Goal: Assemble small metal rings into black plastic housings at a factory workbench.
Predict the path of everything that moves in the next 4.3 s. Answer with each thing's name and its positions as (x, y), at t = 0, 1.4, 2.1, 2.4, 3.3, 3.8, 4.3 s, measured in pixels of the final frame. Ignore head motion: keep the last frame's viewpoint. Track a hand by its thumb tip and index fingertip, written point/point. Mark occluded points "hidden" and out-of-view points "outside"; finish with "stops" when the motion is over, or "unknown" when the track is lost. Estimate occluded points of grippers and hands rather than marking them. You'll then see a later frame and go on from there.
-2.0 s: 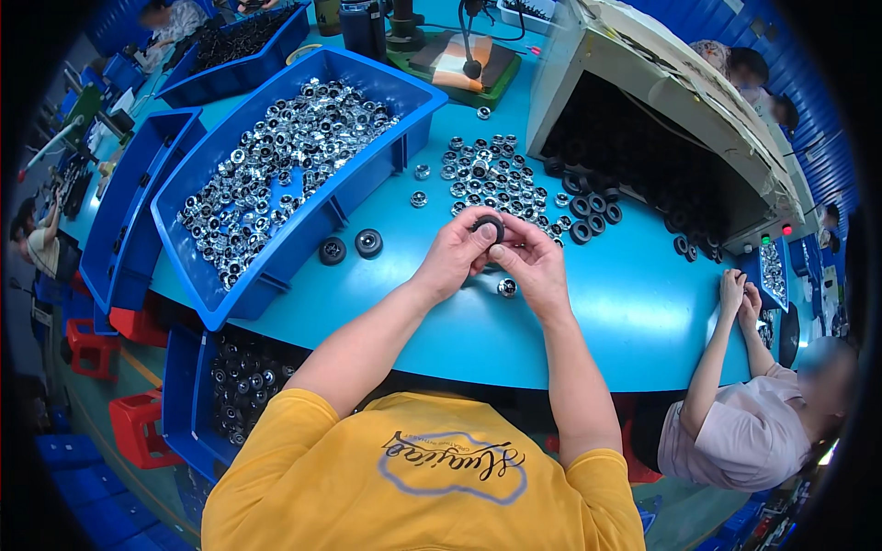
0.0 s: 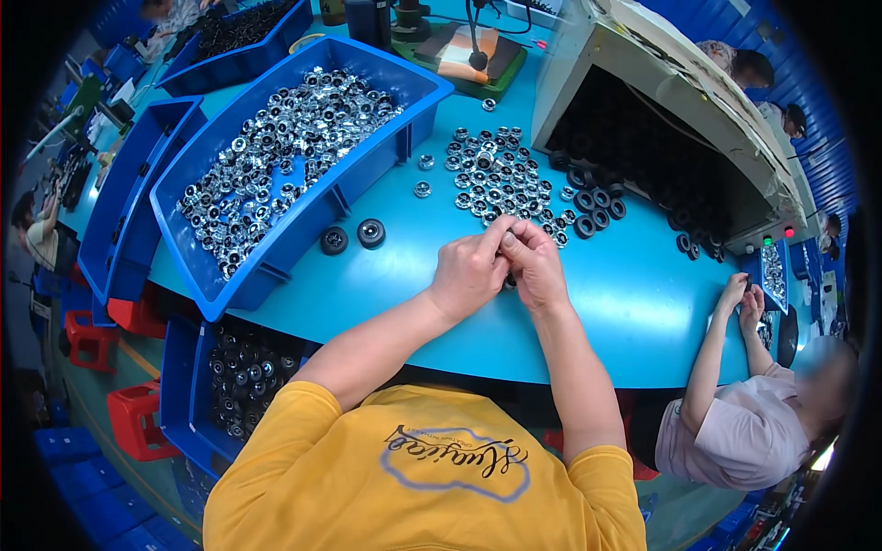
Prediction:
right hand: (503, 235)/(501, 230) (501, 237)/(506, 229) (516, 227)/(505, 218) (522, 228)/(507, 216) (525, 226)/(507, 222) (527, 231)/(503, 231) (513, 242)/(499, 234)

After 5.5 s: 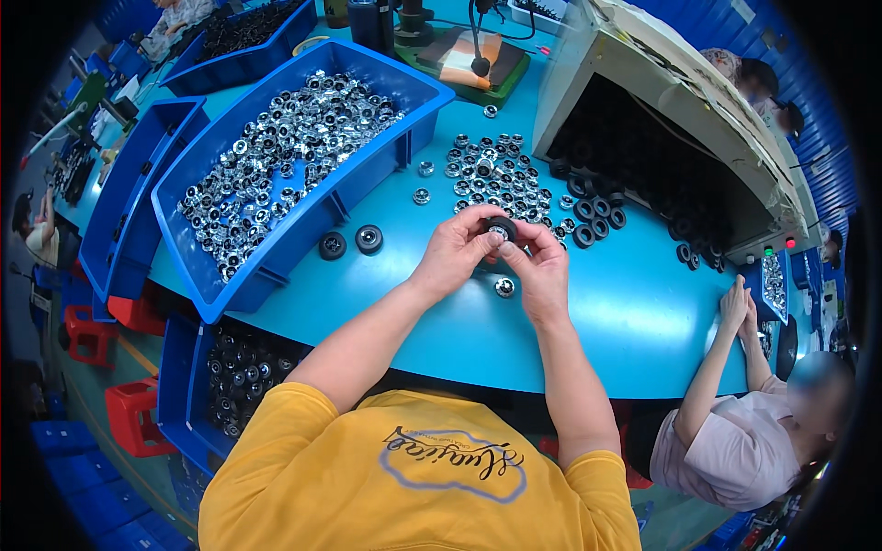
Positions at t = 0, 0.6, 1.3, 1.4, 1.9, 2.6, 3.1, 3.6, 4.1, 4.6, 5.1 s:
black rubber tire: (499, 230) (500, 236) (500, 250) (500, 251) (498, 251) (485, 251) (493, 274) (492, 268) (492, 262) (491, 257) (482, 244)
chrome wheel hub: (498, 236) (507, 237) (508, 251) (508, 252) (502, 251) (492, 249) (497, 278) (497, 278) (496, 278) (495, 258) (590, 270)
left hand: (499, 238)/(504, 217) (510, 252)/(516, 215) (521, 289)/(517, 234) (521, 291)/(517, 237) (522, 284)/(514, 235) (482, 223)/(501, 249) (483, 239)/(499, 254) (475, 243)/(492, 254) (492, 240)/(506, 258) (483, 221)/(500, 243) (477, 208)/(493, 238)
right hand: (501, 245)/(507, 225) (518, 232)/(508, 222) (518, 240)/(493, 234) (515, 244)/(491, 233) (510, 241)/(490, 236) (543, 218)/(528, 217) (541, 198)/(521, 195) (532, 198)/(521, 189) (537, 210)/(524, 204) (491, 272)/(507, 245) (582, 275)/(593, 258)

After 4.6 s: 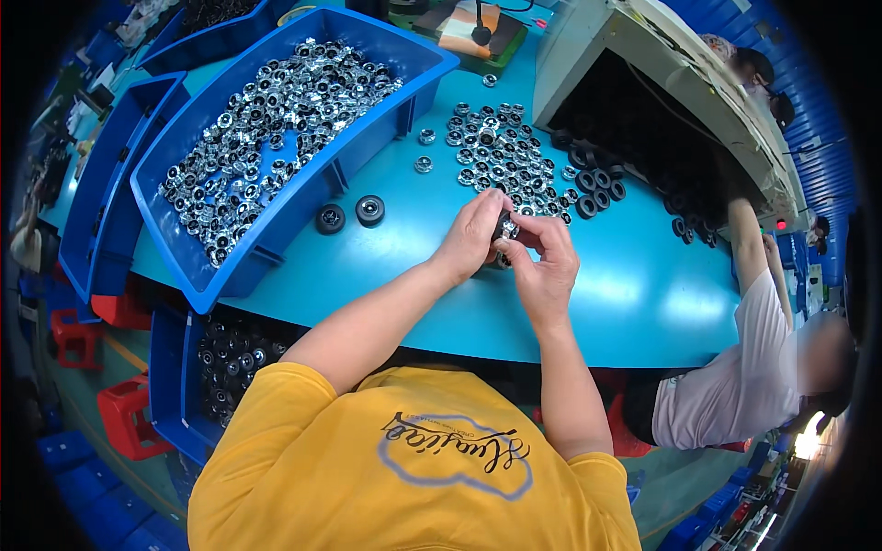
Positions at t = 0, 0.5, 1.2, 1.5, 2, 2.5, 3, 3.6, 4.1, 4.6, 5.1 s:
black rubber tire: (500, 227) (492, 214) (498, 218) (496, 217) (507, 215) (524, 220) (517, 220) hidden hidden hidden hidden
chrome wheel hub: (509, 229) (594, 242) hidden hidden hidden (591, 235) stops
small stack of black tires: (587, 207) (587, 207) (587, 205) (592, 200) (604, 201) (611, 192) (614, 179) (621, 186) (618, 182) (627, 184) (636, 185)
left hand: (493, 191)/(508, 213) (486, 177)/(503, 208) (492, 178)/(512, 211) (490, 179)/(513, 210) (494, 184)/(514, 203) (516, 219)/(510, 206) (514, 223)/(505, 207) (613, 134)/(609, 114) (572, 180)/(575, 144) (587, 172)/(592, 160) (584, 124)/(595, 108)
right hand: (501, 243)/(518, 216) (584, 246)/(595, 229) (583, 219)/(590, 210) (586, 215)/(594, 209) (593, 215)/(603, 212) (604, 198)/(621, 187) (601, 187)/(618, 172) (601, 192)/(618, 179) (602, 189)/(618, 179) (608, 188)/(623, 178) (616, 186)/(630, 179)

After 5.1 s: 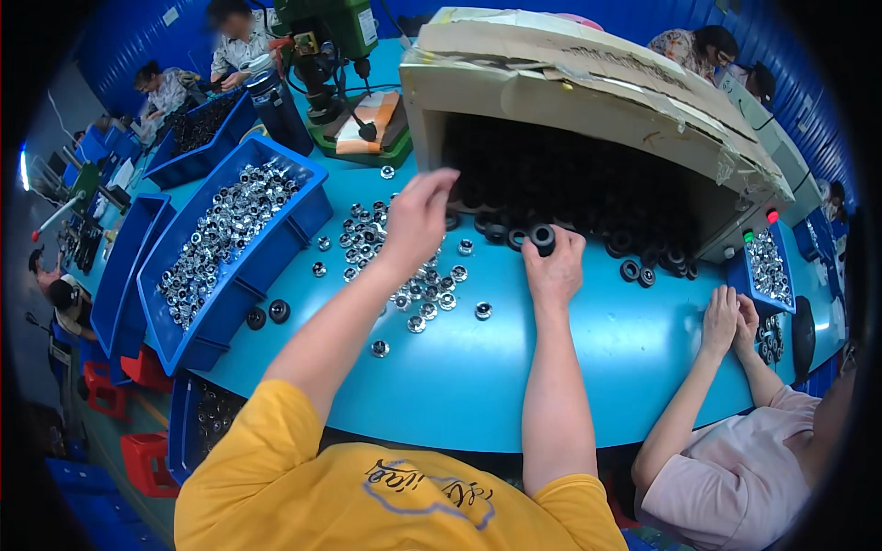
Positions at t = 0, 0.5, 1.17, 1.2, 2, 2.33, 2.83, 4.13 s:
small stack of black tires: (543, 238) (476, 176) hidden hidden hidden hidden hidden hidden
left hand: (442, 196)/(450, 175) (366, 253)/(371, 248) (375, 256)/(379, 252) stops
right hand: (530, 245)/(548, 232) (468, 190)/(487, 174) (461, 164)/(463, 135) (464, 160)/(464, 135) (470, 136)/(471, 126) (470, 150)/(475, 138) (455, 141)/(470, 110) (457, 130)/(474, 95)

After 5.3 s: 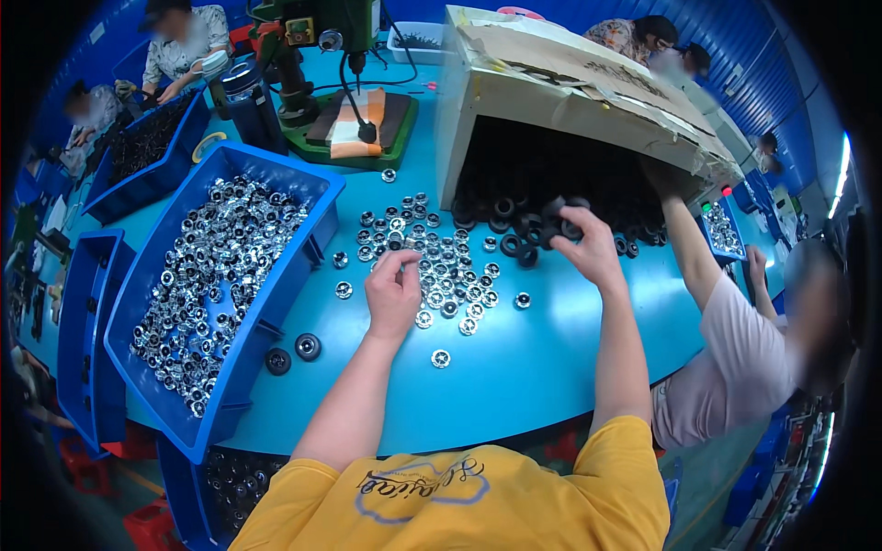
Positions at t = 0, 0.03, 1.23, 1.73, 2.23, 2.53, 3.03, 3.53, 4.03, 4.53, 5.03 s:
black rubber tire: hidden hidden hidden hidden (457, 224) (455, 218) (499, 166) hidden hidden hidden hidden
left hand: (413, 264)/(418, 261) (412, 264)/(417, 260) (414, 264)/(419, 259) (416, 265)/(420, 261) (414, 265)/(420, 260) (414, 264)/(419, 260) (416, 265)/(422, 261) (413, 267)/(419, 262) (404, 258)/(408, 253) (394, 252)/(398, 246) (408, 258)/(413, 254)
right hand: (553, 236)/(555, 210) (554, 244)/(557, 218) (485, 204)/(491, 169) (488, 144)/(502, 121) (458, 230)/(460, 209) (456, 224)/(457, 205) (489, 168)/(493, 159) (471, 143)/(477, 121) (547, 285)/(549, 273) (554, 404)/(558, 398) (519, 482)/(519, 478)

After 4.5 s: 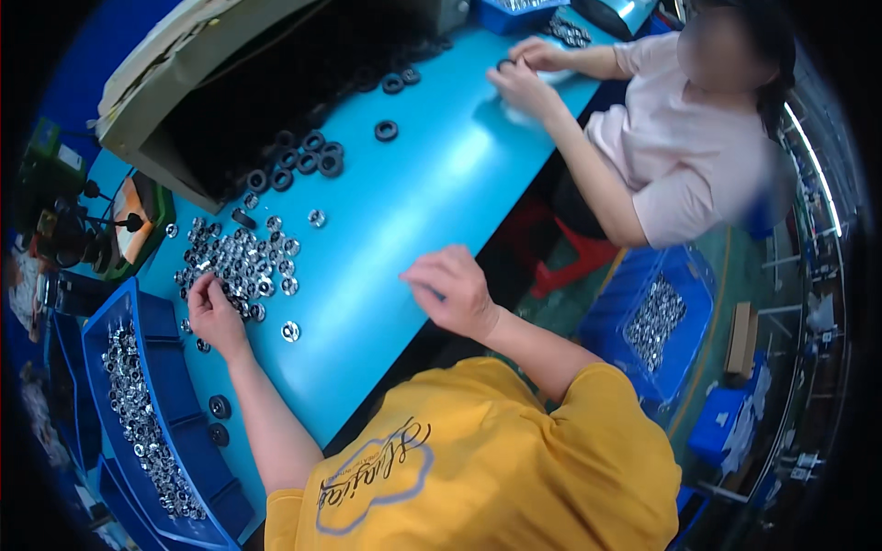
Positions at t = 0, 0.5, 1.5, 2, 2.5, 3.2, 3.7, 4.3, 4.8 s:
black rubber tire: hidden hidden hidden hidden (465, 294) (437, 300) (467, 298) (525, 293) (526, 313)
left hand: (210, 281)/(210, 273) (214, 278)/(214, 271) (353, 322)/(367, 317) (469, 342)/(471, 341) (457, 327)/(455, 327) (431, 307)/(425, 302) (446, 301)/(444, 300) (515, 292)/(512, 286) (523, 313)/(528, 299)
right hand: (419, 283)/(410, 277) (508, 356)/(505, 352) (555, 337)/(556, 330) (570, 350)/(574, 340) (578, 341)/(583, 337) (574, 339)/(581, 339) (574, 334)/(582, 334) (572, 334)/(578, 332) (546, 317)/(548, 314)

